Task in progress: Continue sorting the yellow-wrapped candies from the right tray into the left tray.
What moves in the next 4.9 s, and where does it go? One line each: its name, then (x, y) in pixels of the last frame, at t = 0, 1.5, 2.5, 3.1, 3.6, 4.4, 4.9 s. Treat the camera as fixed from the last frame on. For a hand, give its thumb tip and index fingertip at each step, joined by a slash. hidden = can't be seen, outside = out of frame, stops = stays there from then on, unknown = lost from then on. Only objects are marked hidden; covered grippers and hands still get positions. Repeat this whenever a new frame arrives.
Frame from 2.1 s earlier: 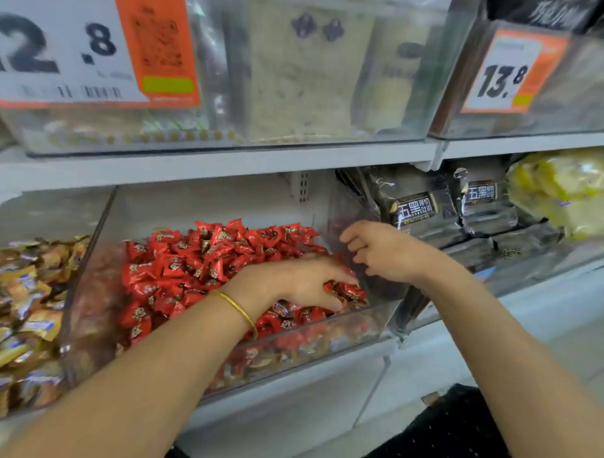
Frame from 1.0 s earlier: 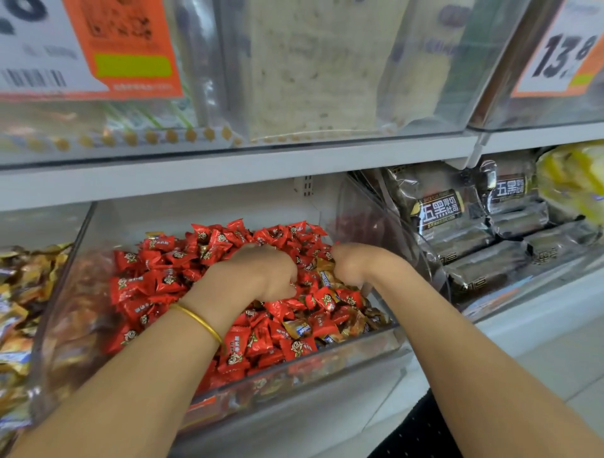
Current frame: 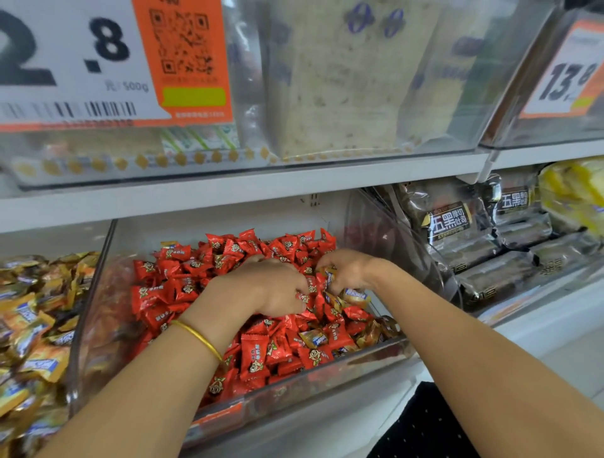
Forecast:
handful of yellow-wrapped candies: (342, 288) (374, 238) (378, 225) (230, 285) hidden hidden hidden
left hand: (309, 301)/(315, 286) (320, 247)/(328, 251) (355, 252)/(353, 257) (209, 268)/(227, 266) outside (345, 334)/(348, 299) (312, 306)/(318, 272)
right hand: (332, 294)/(311, 266) (375, 206)/(363, 221) (382, 196)/(365, 204) (238, 267)/(235, 262) outside/(8, 245) (377, 292)/(356, 295) (370, 289)/(347, 273)

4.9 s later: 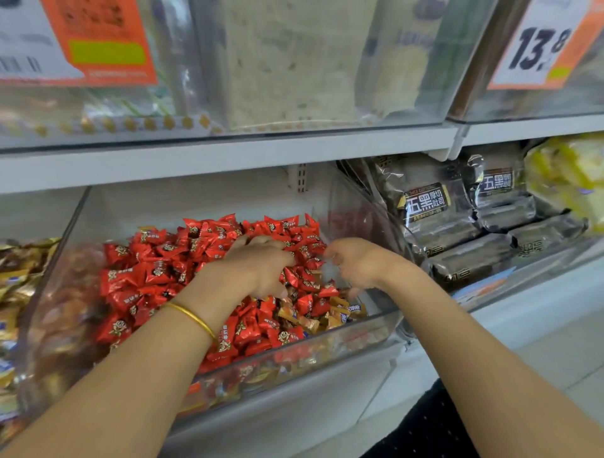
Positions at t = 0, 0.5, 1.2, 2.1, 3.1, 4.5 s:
handful of yellow-wrapped candies: hidden hidden (304, 256) (337, 259) (334, 286) (64, 270)
left hand: (289, 290)/(298, 256) (294, 294)/(302, 261) (302, 255)/(293, 255) (281, 301)/(291, 280) (300, 298)/(306, 290) (27, 261)/(23, 268)
right hand: (348, 273)/(327, 257) (323, 295)/(304, 269) (311, 260)/(306, 242) (338, 268)/(329, 278) (330, 288)/(320, 287) (84, 248)/(67, 247)

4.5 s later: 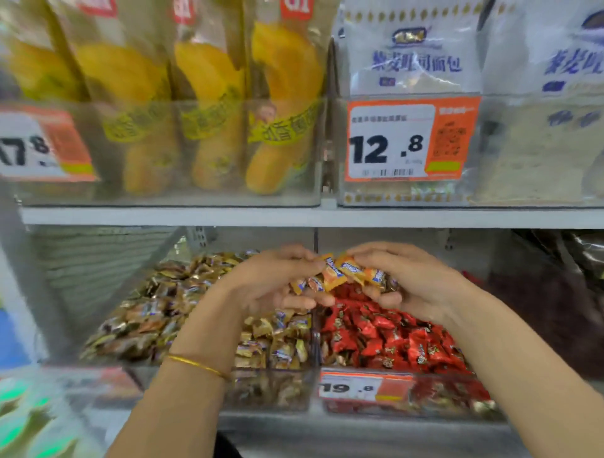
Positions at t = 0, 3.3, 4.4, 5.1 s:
handful of yellow-wrapped candies: hidden (494, 322) (460, 296) (458, 300)
left hand: (329, 264)/(326, 268) (516, 306)/(520, 301) (471, 274)/(483, 287) (473, 285)/(482, 278)
right hand: (351, 263)/(343, 260) (563, 266)/(540, 263) (499, 330)/(485, 320) (495, 295)/(495, 298)

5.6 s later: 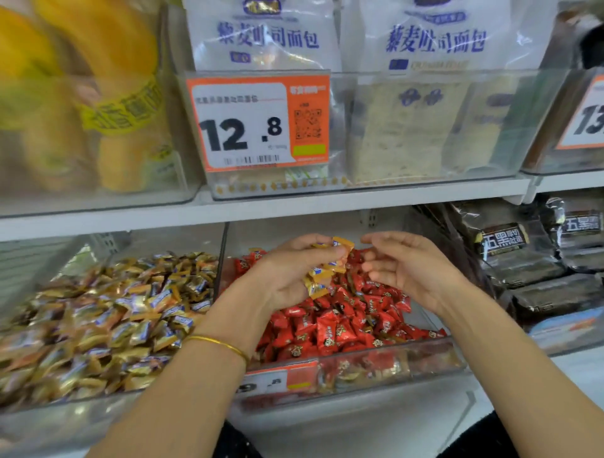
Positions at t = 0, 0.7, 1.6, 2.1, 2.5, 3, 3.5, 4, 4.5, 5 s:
handful of yellow-wrapped candies: hidden hidden hidden hidden (408, 339) (421, 296) (419, 313) (402, 322) (401, 293) (398, 306)
small bunch of yellow-wrapped candies: hidden hidden hidden hidden (385, 336) (373, 322) (371, 321) (374, 302) (361, 264) (354, 309)
left hand: (347, 253)/(340, 245) (139, 244)/(160, 232) (376, 342)/(393, 315) (390, 326)/(396, 313) (396, 368)/(399, 344) (381, 325)/(379, 311) (375, 316)/(378, 309) (373, 288)/(376, 287) (364, 259)/(376, 252) (356, 324)/(355, 321)
right hand: (369, 240)/(358, 241) (323, 250)/(313, 250) (434, 316)/(398, 316) (422, 363)/(400, 354) (408, 367)/(410, 362) (412, 284)/(403, 284) (409, 305)/(401, 310) (403, 339)/(393, 330) (390, 305)/(391, 294) (397, 314)/(392, 311)

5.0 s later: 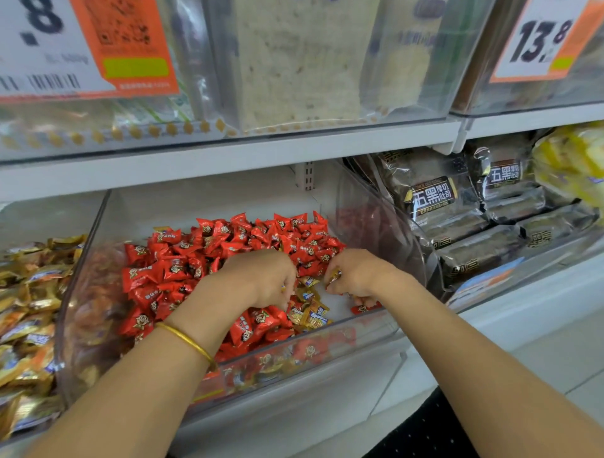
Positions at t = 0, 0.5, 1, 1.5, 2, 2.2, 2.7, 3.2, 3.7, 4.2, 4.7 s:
handful of yellow-wrapped candies: (334, 276) (321, 283) (316, 304) (314, 305) (336, 265) (344, 264) (346, 265) (330, 286) (330, 286) (344, 242) (241, 234)
small bunch of yellow-wrapped candies: (284, 286) (281, 269) (284, 275) (286, 281) (288, 287) (292, 289) (302, 294) (309, 308) (306, 289) (301, 248) (147, 255)
left hand: (287, 303)/(287, 300) (295, 281)/(293, 276) (292, 297)/(298, 277) (290, 297)/(294, 275) (293, 299)/(314, 283) (300, 305)/(326, 296) (320, 321)/(322, 290) (321, 315)/(321, 309) (310, 289)/(310, 287) (288, 237)/(287, 252) (132, 247)/(138, 259)
right hand: (332, 285)/(328, 281) (313, 293)/(304, 279) (318, 339)/(302, 299) (323, 343)/(302, 313) (323, 273)/(317, 255) (329, 270)/(323, 248) (335, 277)/(324, 257) (330, 306)/(320, 287) (331, 308)/(322, 287) (321, 250)/(331, 230) (226, 244)/(238, 221)

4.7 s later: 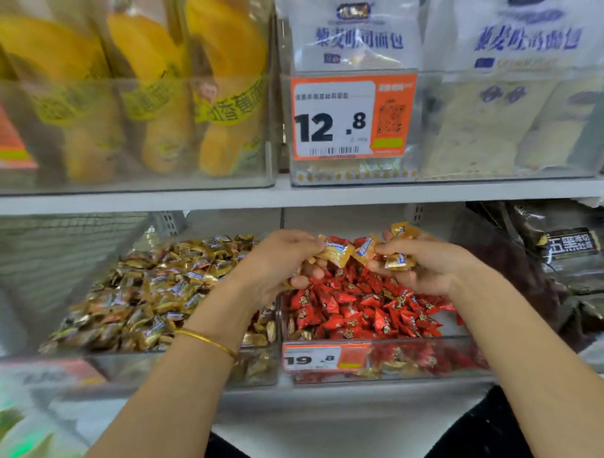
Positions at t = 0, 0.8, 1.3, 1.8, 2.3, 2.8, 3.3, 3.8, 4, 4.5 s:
handful of yellow-wrapped candies: (387, 249) (379, 251) (251, 240) hidden hidden hidden hidden hidden hidden hidden
small bunch of yellow-wrapped candies: (332, 251) (335, 238) (210, 243) hidden hidden hidden hidden hidden hidden hidden
few yellow-wrapped candies: hidden hidden hidden hidden hidden hidden (433, 340) (430, 339) (439, 335) (430, 324)
left hand: (324, 244)/(327, 253) (323, 228)/(329, 235) (205, 226)/(212, 236) (240, 232)/(253, 213) (437, 336)/(452, 323) (400, 311)/(416, 297) (404, 321)/(404, 308) (397, 307)/(416, 306) (411, 321)/(415, 320) (397, 333)/(405, 321)
right hand: (374, 255)/(386, 239) (362, 255)/(375, 240) (236, 249)/(236, 238) (301, 252)/(277, 233) (460, 315)/(449, 314) (438, 330)/(422, 329) (459, 334)/(459, 327) (439, 338)/(432, 338) (446, 338)/(449, 335) (430, 338)/(408, 316)

